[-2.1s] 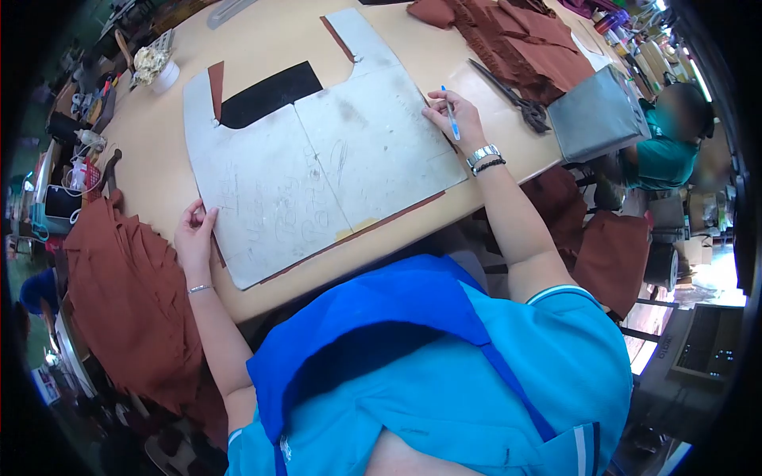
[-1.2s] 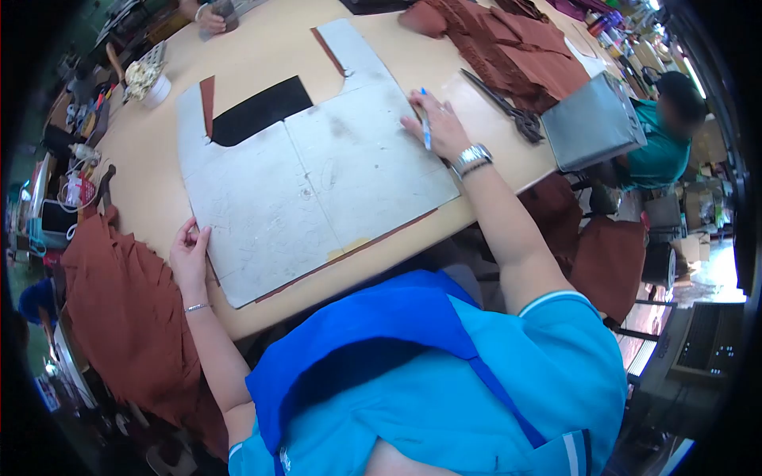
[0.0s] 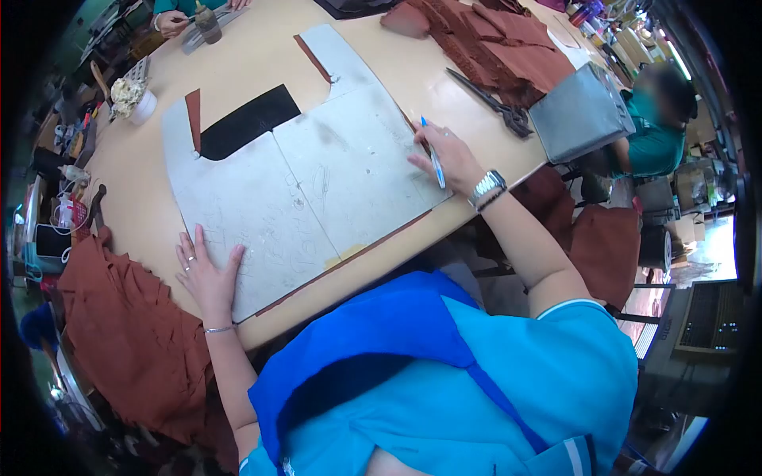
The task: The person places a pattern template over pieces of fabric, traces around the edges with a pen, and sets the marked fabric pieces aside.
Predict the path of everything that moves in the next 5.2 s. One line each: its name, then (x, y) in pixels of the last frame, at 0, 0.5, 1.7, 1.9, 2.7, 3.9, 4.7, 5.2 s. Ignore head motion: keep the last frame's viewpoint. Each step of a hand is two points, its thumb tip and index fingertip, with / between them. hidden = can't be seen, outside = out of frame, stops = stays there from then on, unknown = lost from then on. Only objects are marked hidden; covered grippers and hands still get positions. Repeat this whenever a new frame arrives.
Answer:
blue ballpoint pen: (433, 155) (423, 137) (484, 156) (484, 155) (448, 123) (304, 115) (274, 105) (219, 132)
right hand: (409, 151)/(421, 136) (400, 141)/(408, 116) (472, 145)/(494, 135) (473, 144)/(494, 137) (430, 124)/(452, 97) (280, 125)/(284, 124) (251, 119)/(251, 119) (204, 153)/(207, 150)

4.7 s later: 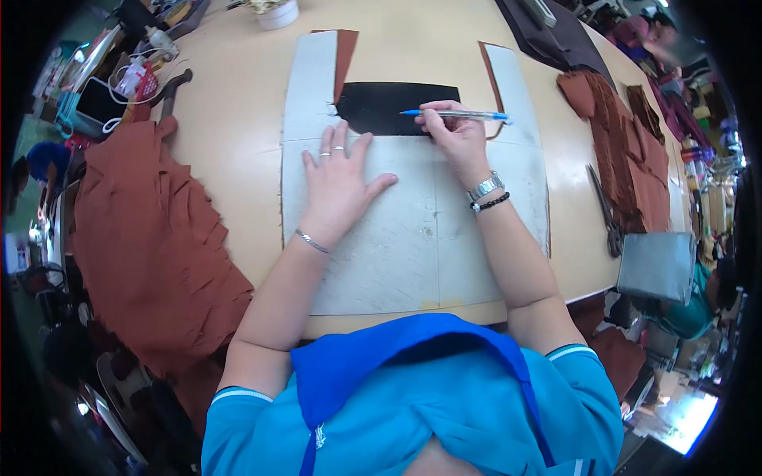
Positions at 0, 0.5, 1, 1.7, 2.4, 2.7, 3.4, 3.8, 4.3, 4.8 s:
pale grey pattern template: (429, 217) (429, 217) (429, 217) (429, 217) (429, 217) (432, 212) (611, 159) stops
blue ballpoint pen: (456, 114) (378, 100) (409, 94) (539, 130) (556, 218) (569, 232) (650, 274) (583, 221) (539, 209) (538, 211)
rust-brown fabric piece: (345, 52) (345, 52) (345, 52) (345, 52) (345, 52) (345, 52) (345, 52) (406, 194) (152, 323) (230, 418)
left hand: (390, 179)/(364, 136) (390, 178)/(359, 128) (391, 178)/(365, 134) (391, 178)/(365, 137) (375, 177)/(350, 133) (328, 214)/(289, 174) (320, 201)/(269, 174) (287, 181)/(283, 172) (119, 405)/(114, 389) (221, 463)/(226, 475)
right hand: (425, 112)/(422, 110) (349, 111)/(351, 109) (375, 98)/(375, 95) (517, 126)/(518, 129) (551, 191)/(549, 185) (554, 210)/(556, 200) (655, 240)/(659, 230) (571, 206)/(592, 187) (521, 200)/(534, 175) (522, 203)/(534, 179)

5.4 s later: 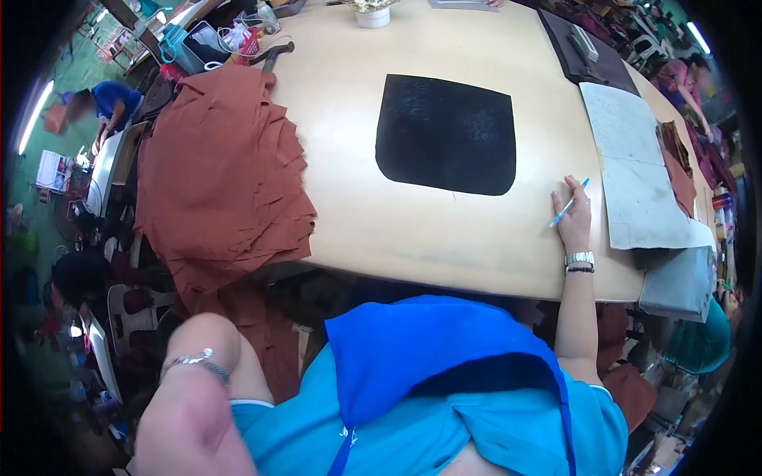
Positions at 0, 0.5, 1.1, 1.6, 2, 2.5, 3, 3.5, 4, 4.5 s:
blue ballpoint pen: (569, 203) (569, 203) (570, 202) (570, 203) (584, 233) (474, 234) (639, 263) (627, 36) (599, 156) (591, 256)
rust-brown fabric piece: (220, 167) (220, 167) (220, 167) (285, 123) (401, 181) (412, 177) (475, 226) (542, 30) (502, 74) (469, 183)
right hand: (556, 195)/(568, 178) (555, 195)/(568, 179) (557, 194)/(570, 178) (558, 194)/(570, 180) (573, 214)/(584, 203) (472, 239)/(465, 219) (619, 238)/(622, 227) (636, 32)/(629, 18) (594, 146)/(596, 135) (583, 244)/(595, 230)

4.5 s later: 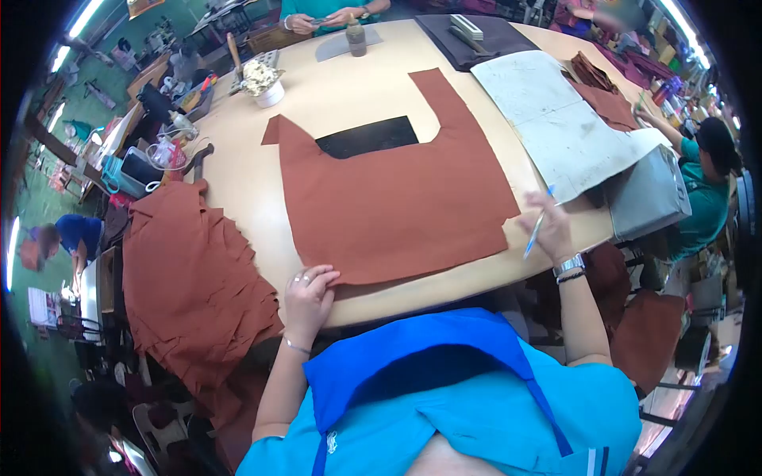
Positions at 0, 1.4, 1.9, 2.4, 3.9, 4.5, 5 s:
pale grey pattern template: (556, 125) (556, 125) (556, 125) (557, 121) (405, 217) (406, 207) (407, 210)
blue ballpoint pen: (538, 223) (439, 226) (440, 226) (590, 190) (528, 204) (521, 197) (530, 198)
rust-brown fabric piece: (399, 212) (399, 211) (429, 99) stops
left hand: (330, 287)/(335, 276) (301, 117)/(293, 124) (285, 122)/(270, 118) (348, 264)/(323, 229) (309, 240)/(296, 226) (307, 234)/(289, 219) (301, 238)/(290, 223)
right hand: (526, 216)/(531, 198) (423, 237)/(423, 209) (423, 237)/(424, 209) (584, 175)/(603, 184) (503, 206)/(511, 186) (497, 200)/(506, 182) (509, 195)/(513, 182)

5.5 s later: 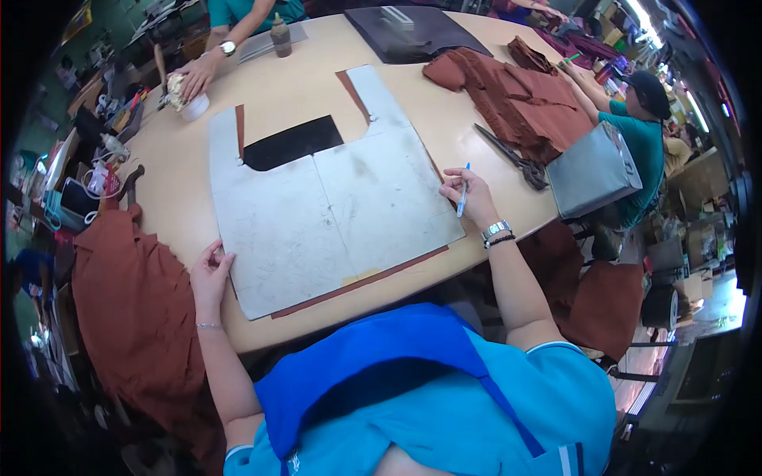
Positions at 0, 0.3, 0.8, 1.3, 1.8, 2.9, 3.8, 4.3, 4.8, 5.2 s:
pale grey pattern template: (330, 214) (323, 217) (327, 219) (334, 217) (330, 222) (330, 222) (330, 222) (330, 222) (351, 233) (503, 114)
blue ballpoint pen: (463, 190) (466, 190) (468, 190) (464, 190) (470, 174) (340, 152) (268, 151) (381, 168) (481, 189) (568, 159)
rust-brown fabric piece: (351, 93) (351, 93) (351, 93) (351, 93) (351, 93) (351, 93) (351, 93) (351, 93) (351, 93) (335, 215)
left hand: (232, 256)/(221, 241) (232, 256)/(219, 242) (234, 255)/(223, 241) (232, 256)/(221, 240) (256, 212)/(243, 192) (304, 185)/(295, 161) (284, 203)/(253, 174) (266, 200)/(229, 181) (252, 221)/(219, 207) (242, 223)/(234, 219)
right hand: (443, 190)/(447, 174) (442, 189)/(447, 172) (443, 187)/(446, 170) (442, 189)/(444, 173) (459, 148)/(439, 147) (320, 156)/(323, 157) (249, 164)/(252, 163) (361, 147)/(362, 139) (447, 180)/(448, 169) (559, 140)/(585, 134)

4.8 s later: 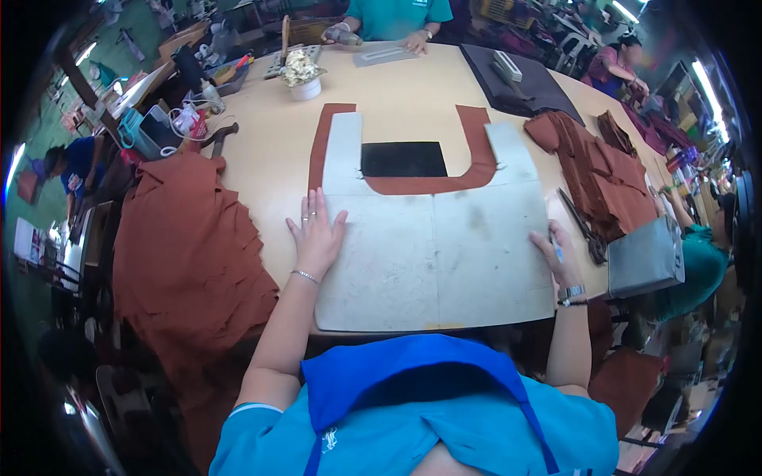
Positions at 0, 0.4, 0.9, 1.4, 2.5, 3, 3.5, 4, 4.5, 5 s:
pale grey pattern template: (433, 256) (589, 187) (570, 179) stops
blue ballpoint pen: (557, 250) (632, 241) (493, 238) (495, 233) (494, 233) (396, 232) (571, 237) (546, 49) (528, 181) (540, 277)
rust-brown fabric piece: (435, 184) (416, 237) (178, 287) (237, 437) (241, 411) hidden hidden hidden hidden hidden
rust-brown fabric piece: (190, 250) (190, 250) (190, 250) (190, 250) (182, 231) (310, 217) (432, 272) (426, 50) (411, 132) (407, 233)
left hand: (345, 216)/(315, 191) (337, 214)/(328, 207) (99, 322)/(108, 312) (199, 471)/(202, 470) (162, 257)/(163, 258) (361, 245)/(360, 239) (317, 335)/(311, 318) (287, 4)/outside (329, 187)/(340, 178) (323, 291)/(332, 281)
right hand: (532, 234)/(534, 224) (629, 223)/(650, 222) (479, 231)/(484, 206) (480, 228)/(481, 208) (479, 231)/(484, 211) (381, 230)/(379, 220) (529, 242)/(535, 230) (538, 26)/(539, 24) (522, 176)/(517, 164) (531, 264)/(537, 252)

